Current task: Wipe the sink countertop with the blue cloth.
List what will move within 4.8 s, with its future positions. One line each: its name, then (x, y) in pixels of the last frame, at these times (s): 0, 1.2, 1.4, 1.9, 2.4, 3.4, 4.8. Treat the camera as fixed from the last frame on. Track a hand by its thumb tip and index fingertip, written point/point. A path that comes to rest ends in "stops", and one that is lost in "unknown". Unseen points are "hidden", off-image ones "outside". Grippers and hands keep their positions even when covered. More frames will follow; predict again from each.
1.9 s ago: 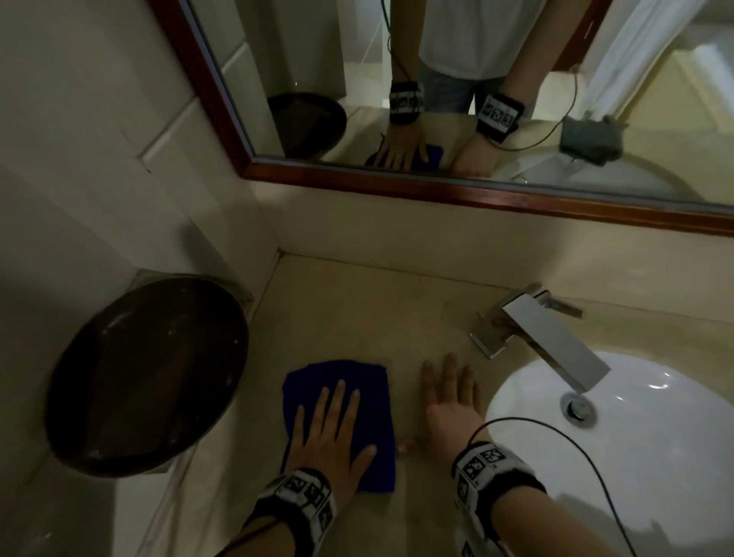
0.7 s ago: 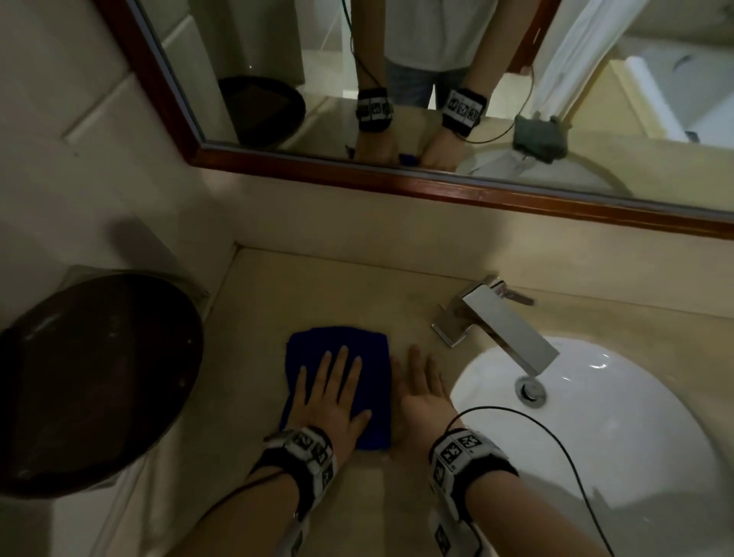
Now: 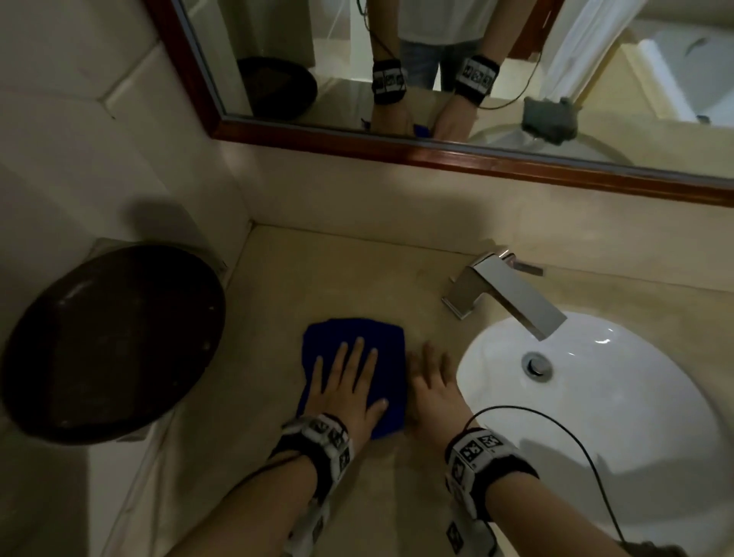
blue cloth: (354, 374) (228, 436) (220, 499) (247, 396) (262, 530) outside outside
left hand: (386, 396)/(372, 348) (259, 448)/(235, 402) (255, 523)/(231, 473) (279, 402)/(247, 365) outside/(285, 504) outside/(269, 495) (348, 488)/(330, 427)
right hand: (390, 413)/(411, 350) (387, 549)/(425, 438) (383, 553)/(423, 438) (381, 547)/(425, 437) (385, 548)/(424, 437) outside/(354, 498) outside/(428, 516)

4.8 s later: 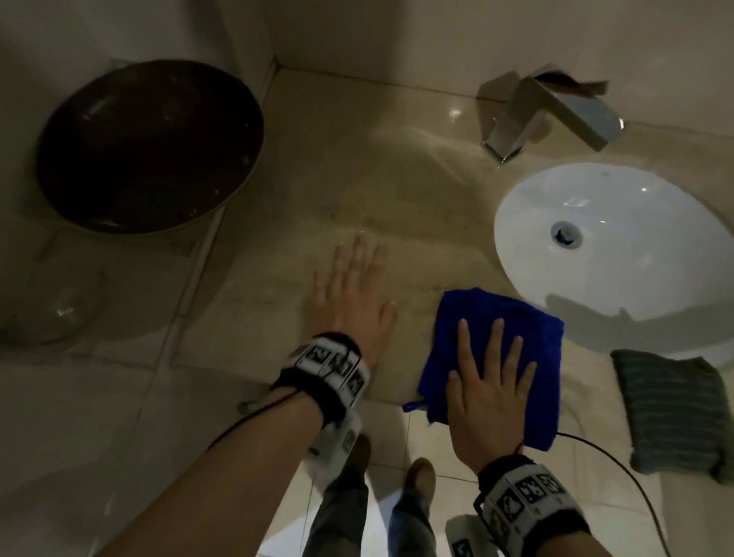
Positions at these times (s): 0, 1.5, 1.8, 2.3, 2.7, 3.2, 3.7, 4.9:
blue cloth: (493, 363) (468, 232) (474, 174) (477, 182) (469, 229) (466, 197) (453, 163) (440, 126)
left hand: (393, 298)/(377, 239) (428, 295)/(419, 241) (426, 295)/(418, 243) (425, 298)/(416, 247) (421, 257)/(395, 189) (422, 261)/(379, 220) (426, 264)/(382, 227) (426, 268)/(390, 224)
right hand: (454, 370)/(468, 329) (443, 247)/(451, 205) (445, 192)/(460, 152) (443, 198)/(466, 162) (437, 238)/(453, 201) (432, 204)/(451, 168) (410, 170)/(430, 139) (399, 135)/(419, 104)

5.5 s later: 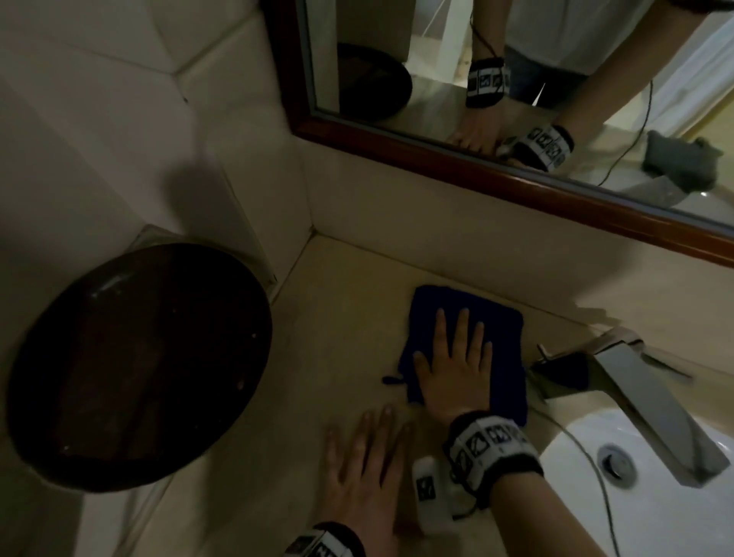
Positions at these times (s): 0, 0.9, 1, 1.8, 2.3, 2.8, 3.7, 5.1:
blue cloth: (464, 350) (464, 317) (461, 316) (369, 277) (354, 261) (366, 268) (482, 308) (478, 349)
left hand: (409, 497)/(398, 428) (475, 353)/(456, 311) (464, 341)/(444, 305) (361, 271)/(350, 256) (359, 266)/(332, 240) (367, 269)/(341, 245) (477, 327)/(470, 285) (469, 366)/(473, 321)
right hand: (417, 348)/(448, 311) (459, 340)/(460, 340) (453, 338)/(454, 326) (349, 287)/(361, 250) (375, 290)/(367, 245) (370, 295)/(374, 248) (472, 320)/(490, 303) (461, 350)/(473, 344)

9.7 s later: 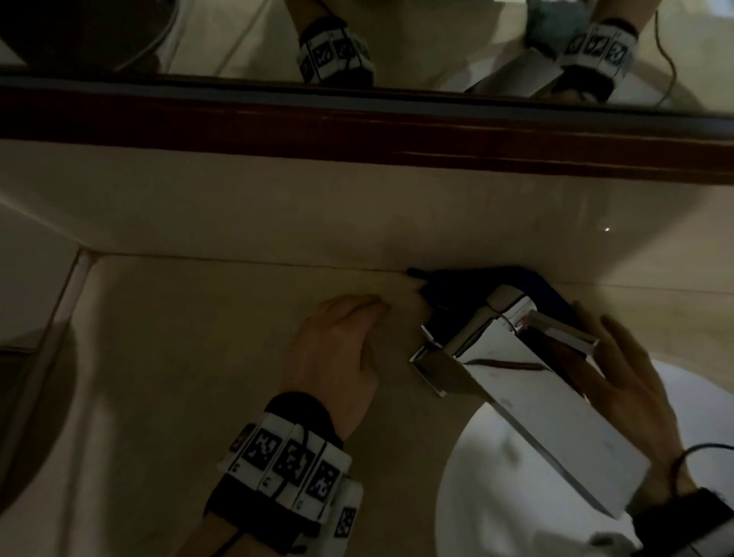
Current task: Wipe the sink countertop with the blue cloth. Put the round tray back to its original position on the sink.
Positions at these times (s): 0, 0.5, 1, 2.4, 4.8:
blue cloth: hidden hidden (469, 416) outside hidden

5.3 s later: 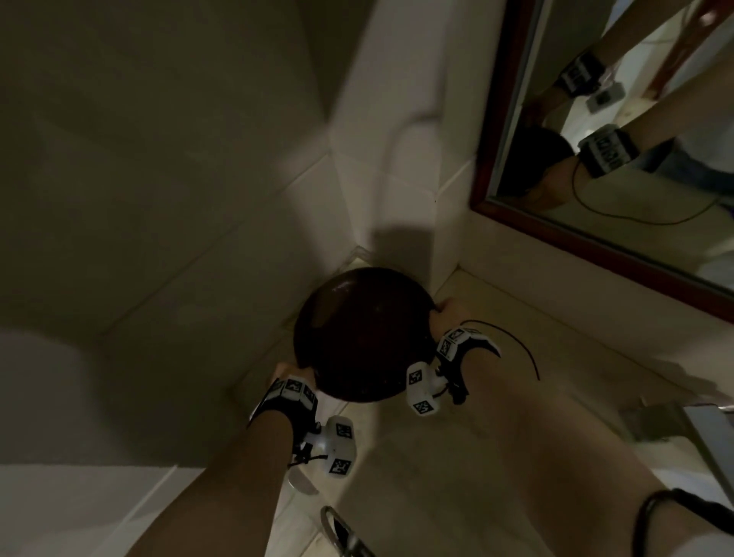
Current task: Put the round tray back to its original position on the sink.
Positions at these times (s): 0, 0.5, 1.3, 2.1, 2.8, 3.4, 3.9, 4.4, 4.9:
dark round tray: (367, 334) (401, 382) outside hidden hidden outside outside outside outside
right hand: (435, 311)/(437, 313) (498, 376)/(498, 386) outside unknown

